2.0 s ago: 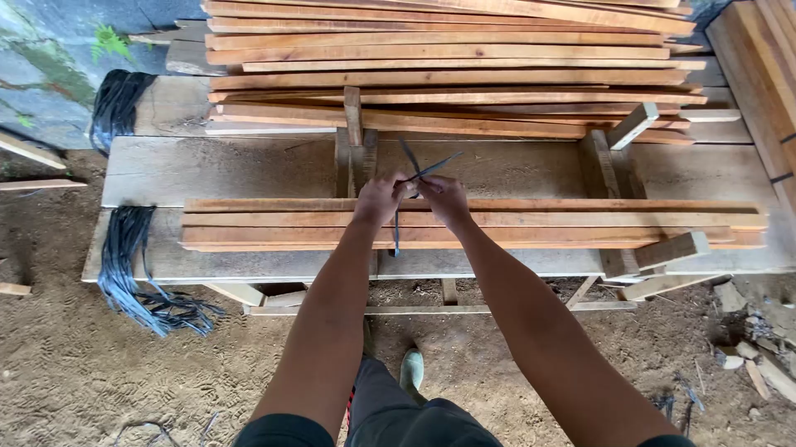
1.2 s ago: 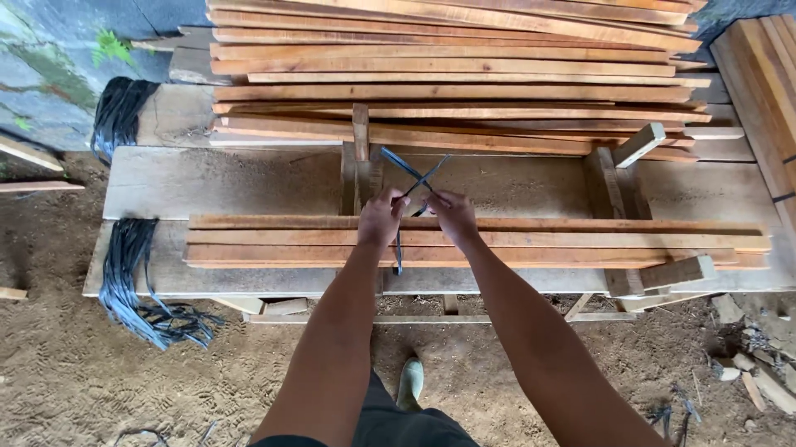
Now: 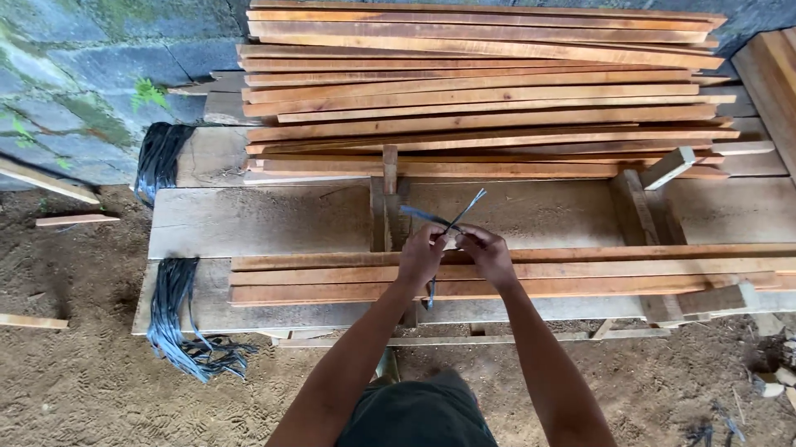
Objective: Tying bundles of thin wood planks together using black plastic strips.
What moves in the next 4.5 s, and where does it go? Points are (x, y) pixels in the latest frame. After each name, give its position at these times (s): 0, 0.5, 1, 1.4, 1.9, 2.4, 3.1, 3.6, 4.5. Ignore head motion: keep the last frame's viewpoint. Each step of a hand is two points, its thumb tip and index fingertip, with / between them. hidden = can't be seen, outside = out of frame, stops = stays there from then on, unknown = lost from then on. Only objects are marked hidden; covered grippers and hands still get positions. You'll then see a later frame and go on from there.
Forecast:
left hand: (444, 237)/(440, 234) (446, 233)/(439, 234) (434, 233)/(440, 244) (447, 216)/(447, 220) (438, 227)/(438, 224) (436, 228)/(438, 226) (442, 231)/(438, 225) (436, 220)/(437, 242) (432, 223)/(436, 225)
right hand: (459, 240)/(458, 227) (443, 227)/(442, 228) (455, 239)/(451, 233) (453, 236)/(446, 235) (461, 213)/(460, 220) (450, 225)/(449, 222) (449, 222)/(453, 222) (450, 212)/(457, 214) (445, 213)/(444, 214)

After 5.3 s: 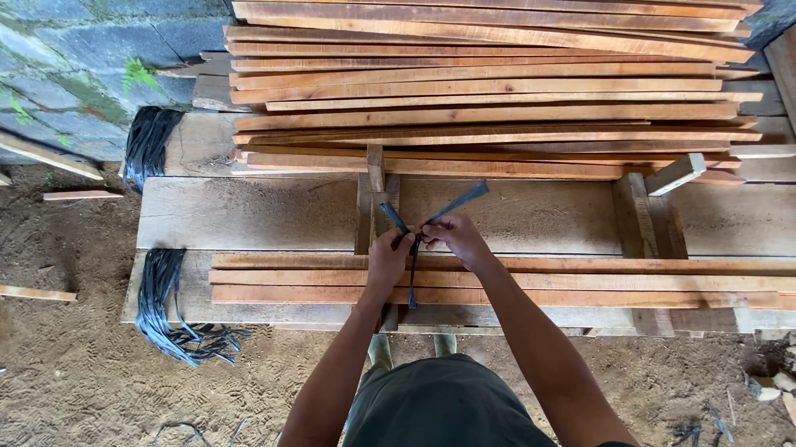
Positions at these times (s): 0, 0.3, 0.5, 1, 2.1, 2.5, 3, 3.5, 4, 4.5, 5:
left hand: (409, 234)/(410, 232) (409, 233)/(410, 235) (410, 233)/(412, 235) (403, 232)/(406, 232) (408, 231)/(422, 244) (405, 249)/(416, 263) (409, 249)/(417, 260) (398, 247)/(406, 260) (404, 249)/(414, 261) (410, 250)/(408, 269) (397, 243)/(399, 264)
right hand: (423, 229)/(422, 226) (422, 229)/(426, 232) (420, 235)/(424, 232) (421, 230)/(427, 230) (436, 197)/(433, 209) (424, 203)/(434, 211) (420, 197)/(426, 207) (418, 232)/(422, 233) (423, 227)/(427, 236) (427, 204)/(430, 217) (408, 216)/(417, 232)

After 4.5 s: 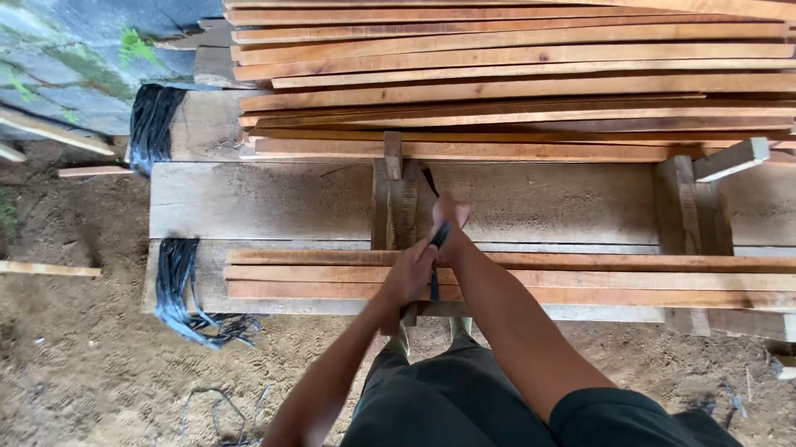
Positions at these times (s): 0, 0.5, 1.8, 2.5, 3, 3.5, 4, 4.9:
left hand: (433, 245)/(430, 265) (418, 239)/(421, 260) (424, 243)/(436, 262) (415, 251)/(426, 272) (422, 237)/(427, 257) (418, 243)/(427, 262) (422, 241)/(429, 259) (422, 249)/(427, 269)
right hand: (446, 189)/(448, 202) (426, 202)/(435, 217) (417, 191)/(426, 208) (415, 201)/(424, 218) (428, 192)/(433, 213) (421, 189)/(417, 208) (423, 194)/(431, 207) (428, 201)/(438, 212)

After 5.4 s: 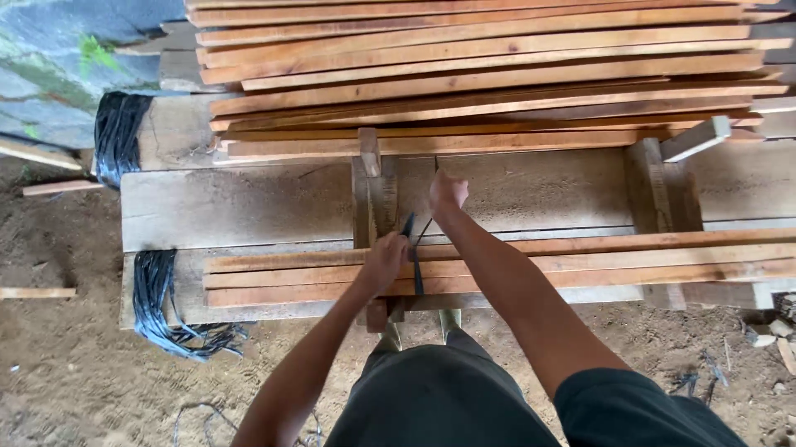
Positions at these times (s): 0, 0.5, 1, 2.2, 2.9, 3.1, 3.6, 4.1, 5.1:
black plastic strip: (414, 251) (421, 265) (422, 262) (423, 260) (422, 264) (422, 256) (424, 264) (422, 266) (424, 258)
left hand: (403, 234)/(405, 260) (393, 211)/(400, 225) (396, 207)/(398, 219) (422, 241)/(423, 239) (421, 245)/(416, 242) (420, 244)/(415, 244) (415, 244)/(409, 237) (415, 252)/(409, 246) (415, 247)/(404, 245)
right hand: (441, 173)/(447, 184) (442, 255)/(442, 266) (429, 269)/(417, 247) (453, 241)/(433, 222) (409, 218)/(417, 184) (423, 254)/(425, 233) (418, 254)/(416, 244) (420, 258)/(419, 245) (421, 241)/(424, 246)

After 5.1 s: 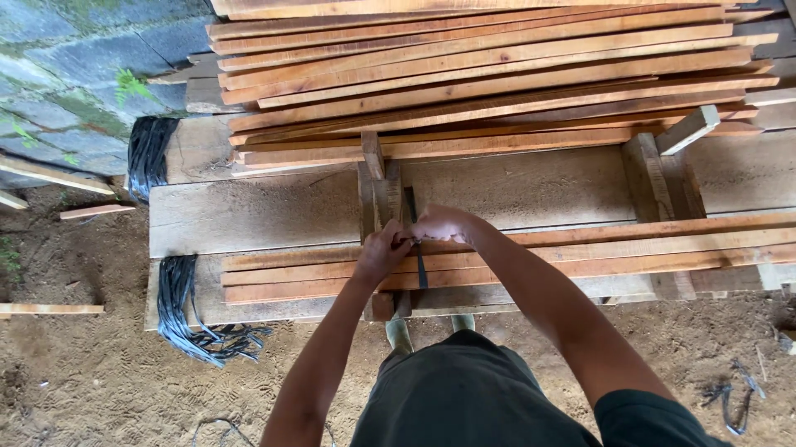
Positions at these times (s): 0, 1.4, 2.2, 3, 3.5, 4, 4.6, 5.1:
black plastic strip: (417, 247) (414, 242) (418, 245) (432, 253) stops
left hand: (411, 241)/(400, 240) (397, 252)/(395, 243) (413, 242)/(407, 257) (387, 232)/(390, 235) (373, 238)/(364, 246) (364, 250)/(352, 226) (316, 282)/(317, 253) (270, 296)/(266, 266)
right hand: (418, 236)/(421, 241) (421, 229)/(426, 226) (422, 216)/(421, 214) (435, 208)/(446, 206) (426, 225)/(446, 245) (429, 236)/(440, 233) (331, 272)/(369, 259) (304, 271)/(334, 235)

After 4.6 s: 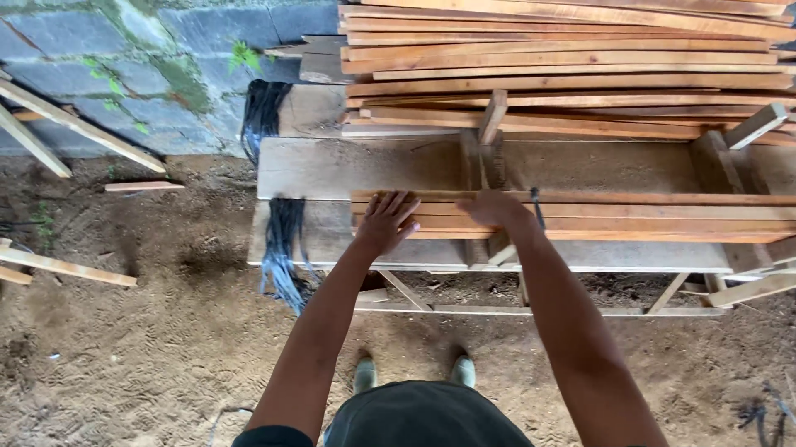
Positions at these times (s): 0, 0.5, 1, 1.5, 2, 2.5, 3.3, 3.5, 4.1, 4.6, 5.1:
black plastic strip: hidden hidden (314, 238) (345, 214) (424, 208) (481, 205) (586, 153) (605, 149) (645, 170) (766, 192) (718, 160)
left hand: (417, 226)/(420, 200) (378, 231)/(379, 203) (331, 238)/(317, 236) (350, 218)/(349, 214) (423, 207)/(428, 216) (447, 187)/(459, 194) (481, 124)/(487, 129) (485, 117)/(491, 121) (539, 132)/(545, 135) (653, 151)/(656, 157) (600, 145)/(603, 148)
right hand: (450, 204)/(471, 206) (412, 210)/(436, 186) (409, 208)/(435, 183) (408, 211)/(434, 183) (440, 233)/(436, 244) (588, 247)/(580, 258) (695, 186)/(689, 194) (714, 179)/(708, 191) (759, 202)/(749, 220) (704, 169)/(701, 181) (735, 167)/(732, 153)

